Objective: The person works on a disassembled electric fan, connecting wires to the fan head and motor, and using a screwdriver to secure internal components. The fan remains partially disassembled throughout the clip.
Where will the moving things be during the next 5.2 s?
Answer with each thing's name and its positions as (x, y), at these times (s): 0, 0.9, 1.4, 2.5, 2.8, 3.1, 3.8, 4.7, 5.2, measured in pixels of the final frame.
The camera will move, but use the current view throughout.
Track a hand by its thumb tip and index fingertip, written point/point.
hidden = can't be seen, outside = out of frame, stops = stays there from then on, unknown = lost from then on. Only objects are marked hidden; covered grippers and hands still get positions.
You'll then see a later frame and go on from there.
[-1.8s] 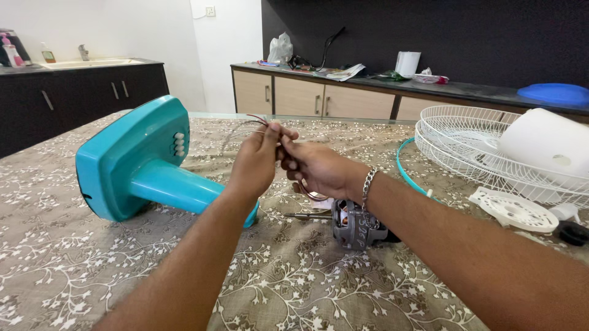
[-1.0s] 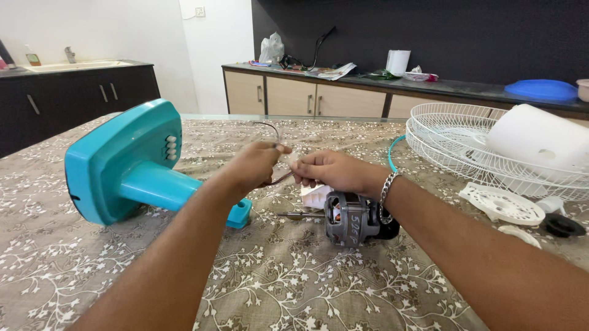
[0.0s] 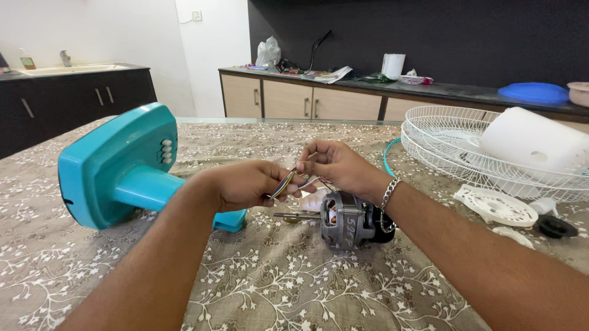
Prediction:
bundle of coloured motor wires: (284, 183) (255, 163) (250, 174) (277, 165) (251, 181) (241, 169) (244, 171) (251, 173) (249, 149)
left hand: (288, 189)/(302, 191) (220, 145)/(196, 138) (208, 129)/(221, 130) (259, 132)/(272, 139) (256, 141)/(256, 137) (240, 145)/(241, 143) (231, 166)/(235, 164) (250, 184)/(248, 176) (233, 158)/(237, 162)
right hand: (301, 167)/(301, 165) (323, 158)/(327, 163) (315, 191)/(315, 193) (303, 151)/(308, 169) (260, 196)/(261, 175) (246, 181)/(243, 190) (242, 179)/(245, 191) (251, 163)/(253, 175) (251, 153)/(253, 152)

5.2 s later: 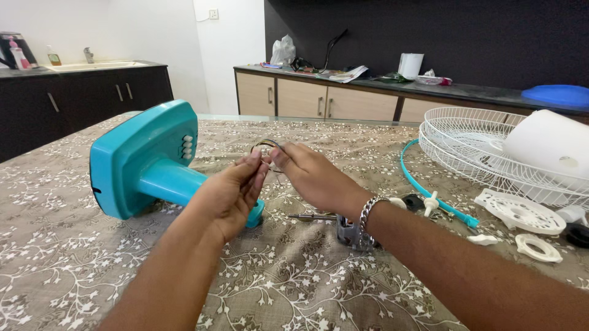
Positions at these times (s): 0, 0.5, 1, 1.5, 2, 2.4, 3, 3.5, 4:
teal fan base with neck: (156, 173) (156, 173) (156, 173) (156, 173) (156, 173) (156, 173) (156, 173) (156, 173) (146, 163)
bundle of coloured motor wires: (270, 147) (267, 155) (278, 172) (281, 171) (270, 163) (266, 161) (272, 161) (277, 173) (284, 165)
left hand: (253, 155)/(257, 159) (262, 160)/(261, 167) (267, 167)/(273, 150) (270, 163)/(275, 153) (261, 153)/(259, 148) (257, 156)/(259, 152) (263, 159)/(265, 155) (197, 172)/(183, 192) (207, 146)/(213, 161)
right hand: (272, 151)/(273, 150) (275, 173)/(280, 181) (288, 173)/(292, 189) (288, 173)/(291, 186) (273, 172)/(275, 159) (274, 169)/(278, 169) (274, 161)/(272, 171) (284, 177)/(291, 184) (292, 168)/(299, 183)

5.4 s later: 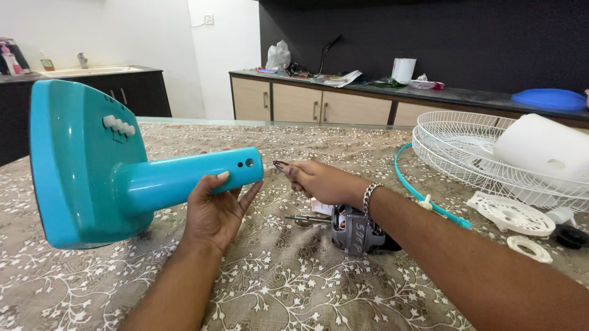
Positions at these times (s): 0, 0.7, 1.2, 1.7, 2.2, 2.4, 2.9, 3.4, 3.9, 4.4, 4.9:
teal fan base with neck: (124, 180) (144, 167) (138, 168) (146, 166) (160, 166) (170, 167) (171, 170) (176, 162) (180, 157) (175, 159) (153, 178)
bundle of coloured motor wires: (282, 165) (286, 171) (284, 165) (282, 174) (284, 184) (285, 184) (288, 179) (291, 175) (297, 188) (296, 182) (284, 162)
left hand: (225, 175)/(225, 161) (246, 177)/(248, 170) (241, 177)/(245, 169) (240, 174)/(245, 169) (248, 175)/(254, 171) (246, 172)/(254, 170) (244, 171)/(250, 172) (251, 164)/(253, 167) (261, 161)/(256, 171) (261, 160)/(256, 168) (237, 156)/(241, 156)
right hand: (288, 169)/(295, 187) (287, 175)/(294, 194) (292, 167)/(299, 184) (288, 176)/(298, 191) (283, 196)/(295, 186) (285, 192)/(294, 178) (283, 187)/(290, 186) (288, 181)/(295, 184) (299, 197)/(310, 201) (296, 189)/(302, 188) (291, 168)/(296, 173)

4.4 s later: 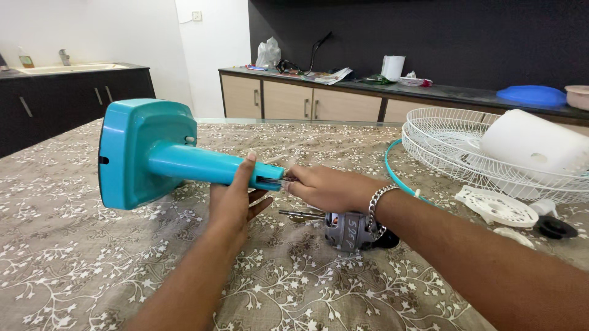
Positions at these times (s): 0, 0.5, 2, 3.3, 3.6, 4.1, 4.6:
teal fan base with neck: (163, 157) (139, 177) (120, 156) (167, 146) (176, 151) (177, 155) (158, 160)
bundle of coloured motor wires: (288, 179) (276, 159) (292, 167) (271, 152) (264, 157) (270, 162) (277, 160)
left hand: (252, 157)/(247, 165) (227, 153)/(231, 154) (161, 131)/(201, 134) (162, 146)/(202, 128) (192, 154)/(231, 141) (209, 167)/(235, 151) (208, 169)/(233, 156)
right hand: (288, 186)/(294, 185) (283, 165)/(287, 170) (306, 169)/(316, 179) (286, 156)/(283, 175) (277, 159)/(283, 178) (267, 169)/(271, 165) (275, 167)/(277, 164)

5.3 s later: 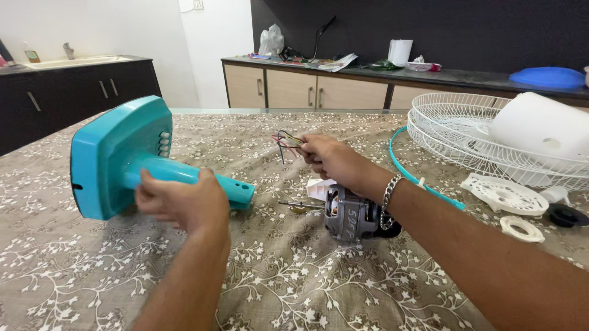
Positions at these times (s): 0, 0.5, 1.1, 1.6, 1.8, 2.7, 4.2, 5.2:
bundle of coloured motor wires: (291, 143) (294, 148) (296, 152) (289, 166) (285, 167) (288, 164) (271, 149) (283, 159)
left hand: (206, 174)/(146, 175) (282, 152)/(287, 139) (284, 147)/(289, 140) (270, 159)/(273, 149) (267, 167)/(270, 156) (272, 176)/(286, 185) (268, 148)/(263, 145) (271, 155)/(273, 154)
right hand: (305, 144)/(307, 157) (314, 150)/(300, 148) (306, 158)/(311, 170) (290, 174)/(298, 175) (291, 174)/(296, 172) (303, 143)/(307, 151) (275, 162)/(273, 165) (288, 165)/(289, 172)

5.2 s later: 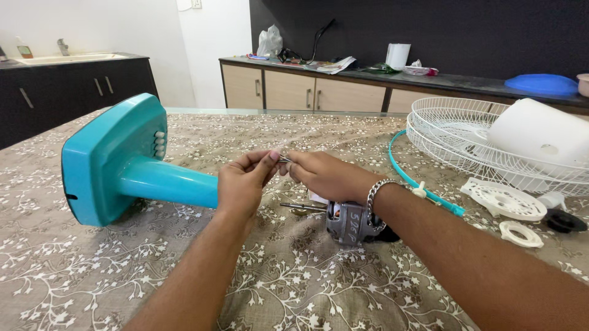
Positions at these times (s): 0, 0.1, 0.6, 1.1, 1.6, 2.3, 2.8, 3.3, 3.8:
teal fan base with neck: (133, 173) (133, 173) (133, 173) (133, 173) (133, 173) (143, 153) (169, 150) (185, 132) (197, 147)
left hand: (272, 155)/(274, 154) (275, 158)/(276, 155) (280, 168)/(280, 165) (279, 167)/(278, 164) (209, 175)/(166, 195) (206, 146)/(215, 150) (218, 159)/(243, 146) (246, 164)/(261, 155) (240, 149)/(255, 158)
right hand: (290, 166)/(290, 172) (293, 171)/(290, 178) (290, 157)/(293, 182) (290, 162)/(288, 176) (290, 160)/(294, 172) (291, 153)/(295, 167) (293, 153)/(305, 173) (293, 157)/(297, 167) (290, 157)/(291, 159)

